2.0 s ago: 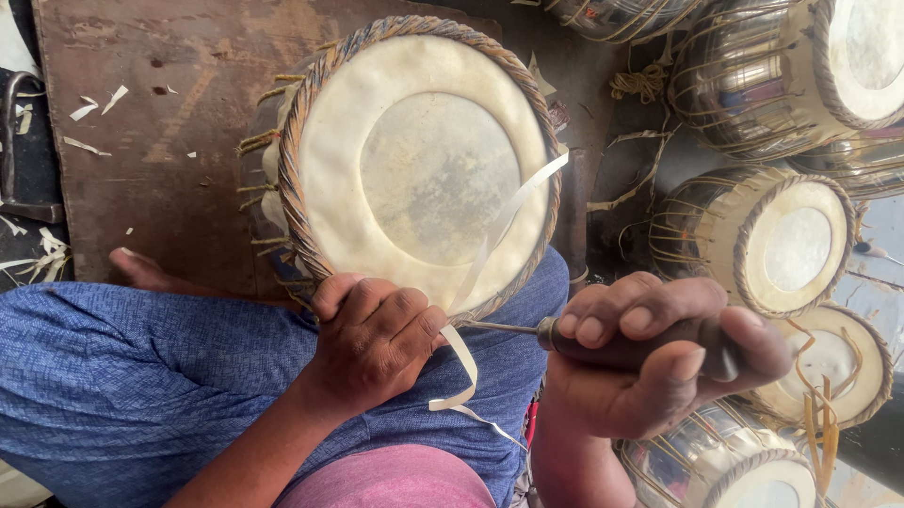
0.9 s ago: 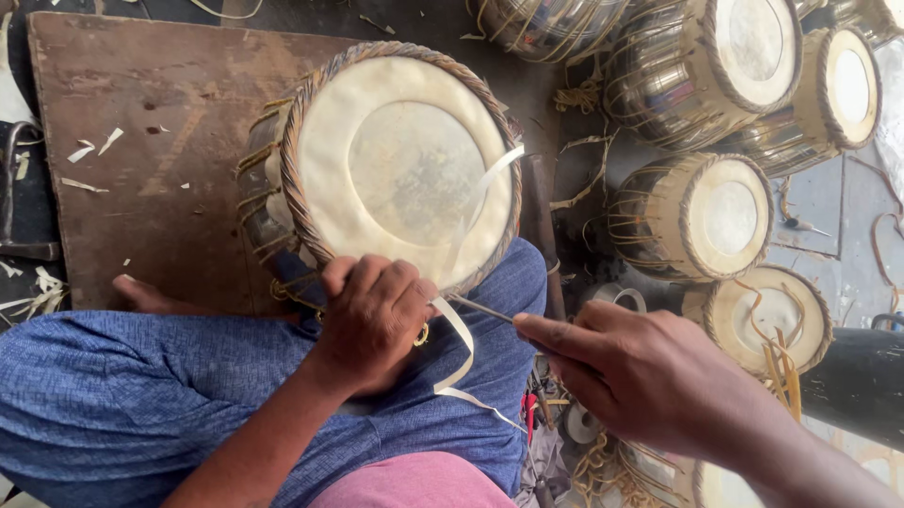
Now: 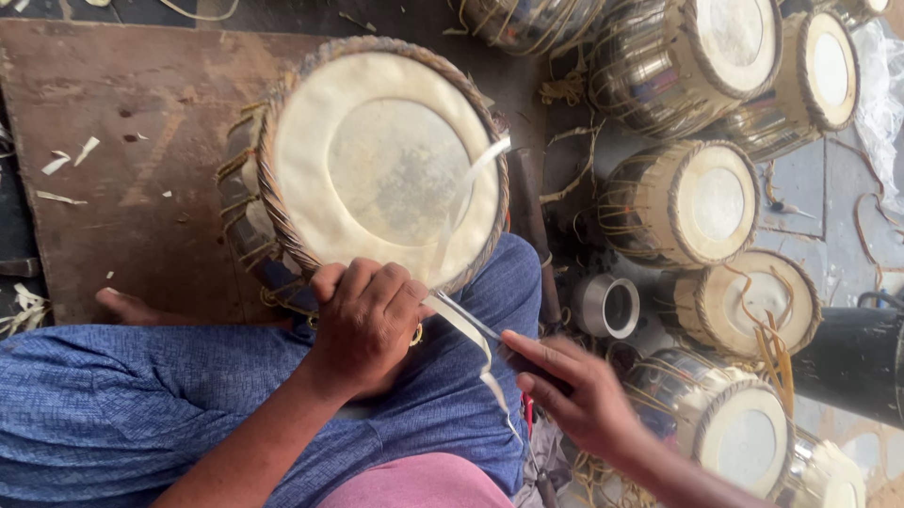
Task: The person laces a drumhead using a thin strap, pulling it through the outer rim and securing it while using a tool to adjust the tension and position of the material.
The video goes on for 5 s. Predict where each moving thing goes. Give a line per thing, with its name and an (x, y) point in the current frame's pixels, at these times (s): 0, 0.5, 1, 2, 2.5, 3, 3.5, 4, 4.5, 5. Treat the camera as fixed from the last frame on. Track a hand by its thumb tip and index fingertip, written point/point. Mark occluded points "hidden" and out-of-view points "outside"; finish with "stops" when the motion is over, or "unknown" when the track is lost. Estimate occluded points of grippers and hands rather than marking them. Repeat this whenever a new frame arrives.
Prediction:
tabla drum with braided rim: (371, 176) (375, 175) (387, 196) (413, 222) (410, 226) (410, 226) (417, 210) (408, 209) stops
wooden-handled awl: (520, 358) (480, 365) (455, 383) (491, 425) (491, 425) (491, 425) (465, 397) (456, 395) (445, 389) (512, 375)
thin white lacing strap: (438, 296) (441, 302) (432, 313) (480, 315) (497, 312) (500, 315) (434, 280) (426, 275) (424, 273) (428, 297)
left hand: (431, 308)/(424, 296) (426, 305)/(419, 294) (437, 285)/(423, 262) (511, 380)/(511, 350) (517, 372)/(514, 352) (511, 373)/(502, 360) (419, 284)/(401, 290) (426, 287)/(409, 293) (424, 285)/(409, 292) (436, 310)/(427, 305)
right hand: (525, 383)/(512, 336) (477, 381)/(487, 333) (455, 381)/(433, 337) (499, 348)/(489, 339) (497, 374)/(488, 355) (502, 368)/(499, 355) (456, 372)/(469, 335) (456, 369)/(418, 365) (437, 376)/(412, 353) (497, 414)/(490, 358)

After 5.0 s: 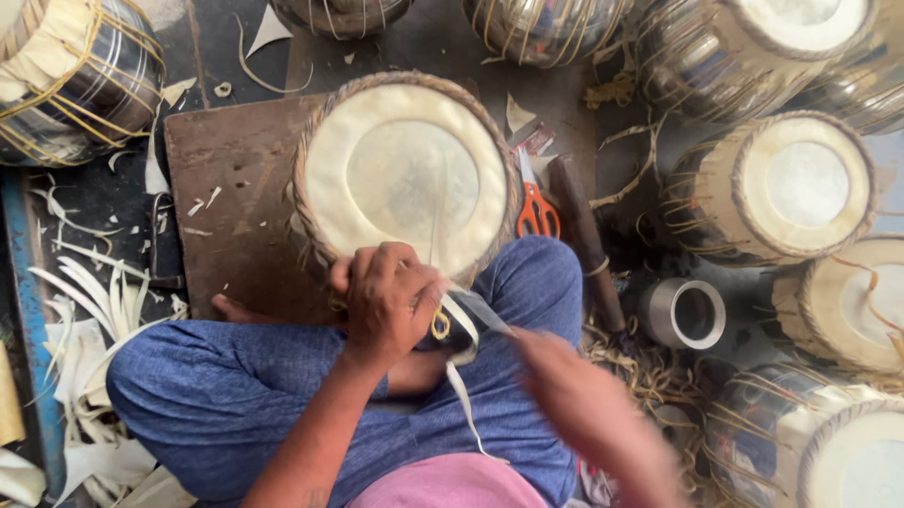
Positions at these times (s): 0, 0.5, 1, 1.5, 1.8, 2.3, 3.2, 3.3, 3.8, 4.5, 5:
tabla drum with braided rim: (404, 186) (398, 180) (391, 163) (390, 171) (401, 174) (399, 169) (404, 165) (407, 180) (406, 175) (402, 187) (385, 203)
wooden-handled awl: (525, 346) hidden hidden hidden hidden hidden hidden hidden hidden hidden (476, 327)
thin white lacing strap: (438, 271) (426, 245) (421, 239) (414, 248) (425, 244) (483, 329) (425, 296) (428, 307) (448, 336) (387, 170) (361, 90)
left hand: (446, 282)/(437, 278) (424, 279)/(420, 273) (418, 284)/(416, 277) (402, 295)/(399, 288) (411, 292)/(414, 280) (402, 297)/(410, 260) (406, 301)/(404, 260) (409, 303)/(406, 261) (410, 301)/(408, 262) (422, 224)/(397, 236) (375, 136)/(359, 133)
right hand: (517, 388)/(509, 334) (391, 373)/(380, 352) (614, 434)/(605, 397) (556, 429)/(534, 412) (438, 301)/(448, 305) (603, 322)/(605, 325) (445, 316)/(445, 338) (452, 323)/(449, 340) (454, 363)/(455, 385) (431, 362)/(424, 346) (496, 361)/(481, 313)

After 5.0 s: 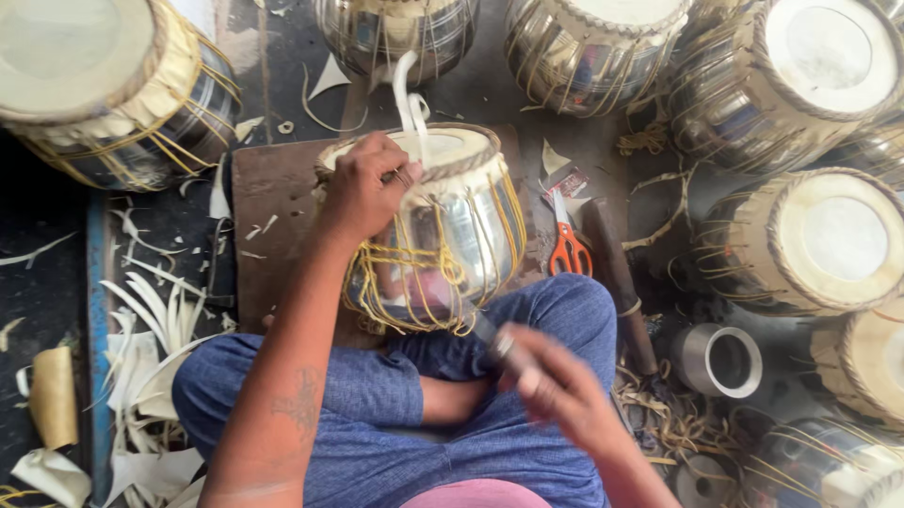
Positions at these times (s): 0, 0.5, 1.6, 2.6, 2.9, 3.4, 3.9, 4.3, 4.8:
tabla drum with braided rim: (424, 226) (409, 217) (392, 200) (402, 224) (387, 252) (401, 242) (413, 251) (405, 254) (414, 246)
wooden-handled awl: (500, 344) (468, 225) (468, 203) (459, 297) (445, 319) (471, 345) (473, 373) stops
thin white lacing strap: (412, 127) (403, 112) (403, 112) (403, 112) (370, 179) (443, 180) (504, 394) (592, 347) (440, 324)
left hand: (420, 167)/(406, 164) (432, 183)/(402, 162) (462, 177)/(418, 169) (439, 251)/(433, 254) (415, 247)/(410, 249) (454, 309)/(458, 295) (455, 342)/(461, 324) (442, 297)/(428, 291) (463, 320)/(474, 308)
right hand: (518, 378)/(505, 333) (495, 270)/(497, 226) (503, 251)/(506, 214) (462, 331)/(477, 283) (450, 344)/(461, 288) (487, 333)/(488, 315) (482, 366)/(473, 373) (681, 387)/(656, 386) (491, 339)/(488, 337)

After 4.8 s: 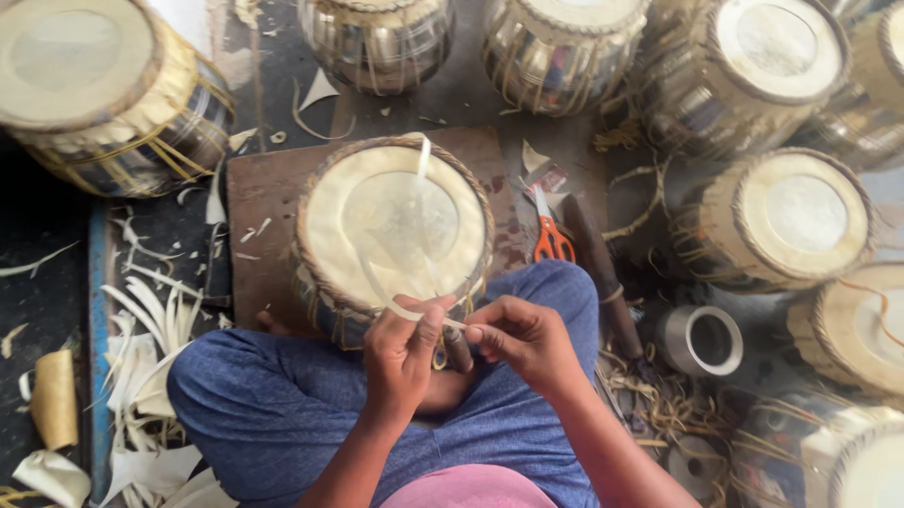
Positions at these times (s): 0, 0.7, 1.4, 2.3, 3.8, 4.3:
tabla drum with braided rim: (393, 243) (393, 243) (376, 243) (375, 236) (374, 209) (381, 214)
thin white lacing strap: (417, 313) (415, 302) (379, 297) (405, 295) (430, 239) (438, 305)
left hand: (440, 309)/(452, 299) (451, 319)/(452, 314) (418, 291)/(413, 284) (434, 294)/(425, 292) (408, 240)/(417, 223) (409, 224)/(410, 216)
right hand: (472, 329)/(469, 327) (473, 322)/(482, 320) (465, 320)/(470, 318) (452, 293)/(457, 286) (450, 343)/(444, 333) (457, 367)/(464, 356)

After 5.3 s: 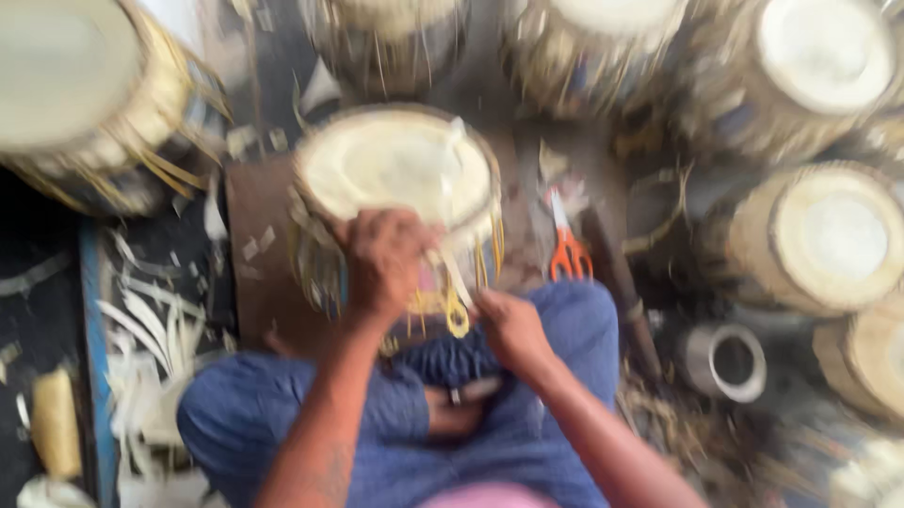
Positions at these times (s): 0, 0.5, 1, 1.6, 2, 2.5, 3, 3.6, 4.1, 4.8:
tabla drum with braided rim: (398, 214) (396, 238) (394, 256) (401, 259) (403, 248) (402, 241) (386, 242) (382, 241) (386, 250) (376, 279)
wooden-handled awl: (463, 394) (451, 416) (517, 452) (531, 354) (525, 316) (515, 293) (504, 298) (486, 319) (458, 330) (460, 366)
thin white lacing strap: (458, 279) (456, 306) (422, 300) (439, 282) (442, 272) (427, 249) stops
left hand: (430, 245)/(435, 233) (443, 277)/(427, 253) (417, 259)/(406, 262) (403, 228)/(418, 229) (410, 232)/(423, 230) (420, 250)/(424, 235) (487, 277)/(420, 255) (467, 269)/(408, 250) (443, 263)/(417, 262) (411, 299)/(407, 295)
right hand: (484, 306)/(477, 309) (474, 402)/(464, 395) (493, 442)/(482, 395) (526, 365)/(535, 312) (519, 344)/(520, 297) (536, 331)/(516, 290) (535, 338)/(517, 296) (504, 337)/(496, 302) (474, 335)/(455, 294) (482, 309)/(468, 276)

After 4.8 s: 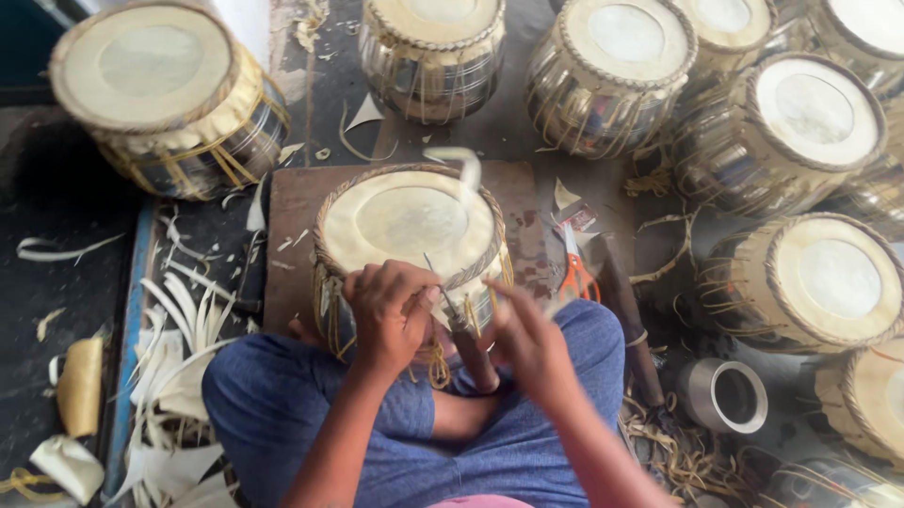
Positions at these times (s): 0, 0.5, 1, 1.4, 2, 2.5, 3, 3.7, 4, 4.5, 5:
tabla drum with braided rim: (411, 265) (402, 273) (402, 274) (411, 266) (404, 268) (411, 269) (408, 269) (405, 267) (409, 264) (387, 248) (408, 268)
wooden-handled awl: (470, 350) (470, 350) (470, 350) (470, 350) (470, 350) (471, 338) (467, 338) (474, 352) (474, 350) (471, 435) (467, 400)
thin white lacing strap: (463, 176) (493, 348) (428, 231) (404, 268) (393, 250) (397, 244) (393, 240) (404, 241) (415, 232) (412, 247) (455, 262)
left hand: (438, 289)/(435, 285) (431, 286)/(428, 281) (414, 278)/(418, 264) (443, 278)/(443, 271) (430, 273)/(424, 277) (424, 260)/(413, 274) (425, 256)/(415, 277) (440, 273)/(430, 262) (449, 299)/(432, 259) (372, 211)/(373, 193) (444, 288)/(449, 271)
right hand: (501, 306)/(490, 278) (553, 397)/(532, 396) (455, 259)/(462, 257) (451, 301)/(447, 283) (470, 292)/(482, 262) (462, 368)/(474, 331) (457, 370)/(473, 332) (464, 280)/(479, 278) (468, 359)/(456, 324) (481, 457)/(477, 430) (463, 321)/(472, 314)

